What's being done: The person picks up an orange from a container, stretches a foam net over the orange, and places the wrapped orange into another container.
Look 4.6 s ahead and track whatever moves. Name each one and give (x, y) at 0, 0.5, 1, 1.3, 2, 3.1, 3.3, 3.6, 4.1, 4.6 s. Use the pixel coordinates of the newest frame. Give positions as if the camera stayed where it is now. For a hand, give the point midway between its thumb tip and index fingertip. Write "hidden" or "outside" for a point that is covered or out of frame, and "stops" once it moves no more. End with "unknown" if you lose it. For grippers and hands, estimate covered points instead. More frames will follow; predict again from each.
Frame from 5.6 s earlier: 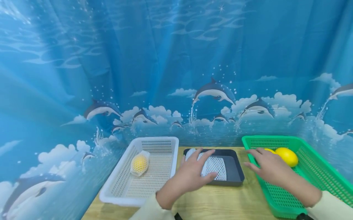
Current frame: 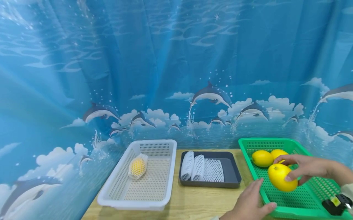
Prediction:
yellow citrus fruit: (283, 177) (271, 178) (243, 182) (231, 188) (215, 203) (210, 208) stops
left hand: (271, 190) (258, 174) (235, 171) (227, 181) (214, 195) (211, 203) (210, 204) stops
right hand: (281, 169) (270, 169) (244, 174) (232, 180) (216, 196) (211, 203) (211, 204) (210, 203) (211, 187) (209, 171)

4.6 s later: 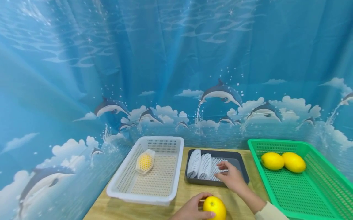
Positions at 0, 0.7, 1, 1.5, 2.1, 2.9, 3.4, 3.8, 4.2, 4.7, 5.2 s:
white foam net sleeve: (218, 169) (218, 169) (218, 169) (218, 168) (219, 168) (220, 168) (222, 165) (222, 160) (219, 166) (214, 173) (212, 179)
left hand: (213, 205) (213, 205) (213, 204) (214, 204) (213, 204) (214, 205) (214, 207) (214, 206) (212, 202) (200, 180) (200, 169)
right hand: (216, 171) (217, 166) (217, 168) (217, 170) (219, 173) (224, 176) (227, 166) (227, 161) (226, 166) (222, 173) (217, 182)

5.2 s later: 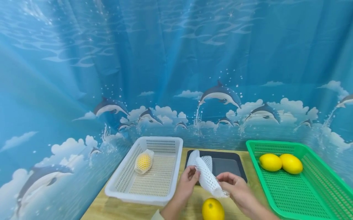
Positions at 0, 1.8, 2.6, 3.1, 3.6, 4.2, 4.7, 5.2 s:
yellow citrus fruit: (213, 211) (213, 211) (213, 211) (213, 211) (213, 211) (213, 209) (212, 208) (211, 201)
white foam net sleeve: (210, 178) (205, 187) (210, 191) (212, 196) (212, 203) (212, 206) (212, 204) (212, 193)
left hand: (199, 169) (206, 177) (203, 184) (202, 192) (202, 198) (201, 204) (202, 201) (203, 190)
right hand: (215, 182) (214, 174) (218, 181) (220, 190) (220, 197) (222, 202) (220, 201) (218, 193)

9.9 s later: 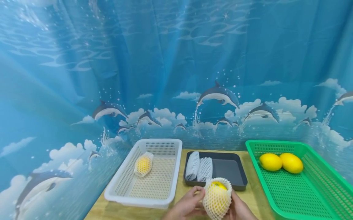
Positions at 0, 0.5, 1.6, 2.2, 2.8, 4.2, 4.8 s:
yellow citrus fruit: (217, 199) (217, 199) (212, 194) (213, 193) (213, 195) (212, 198) (211, 198)
white foam net sleeve: (217, 198) (217, 198) (211, 191) (213, 192) (213, 194) (212, 197) (211, 198)

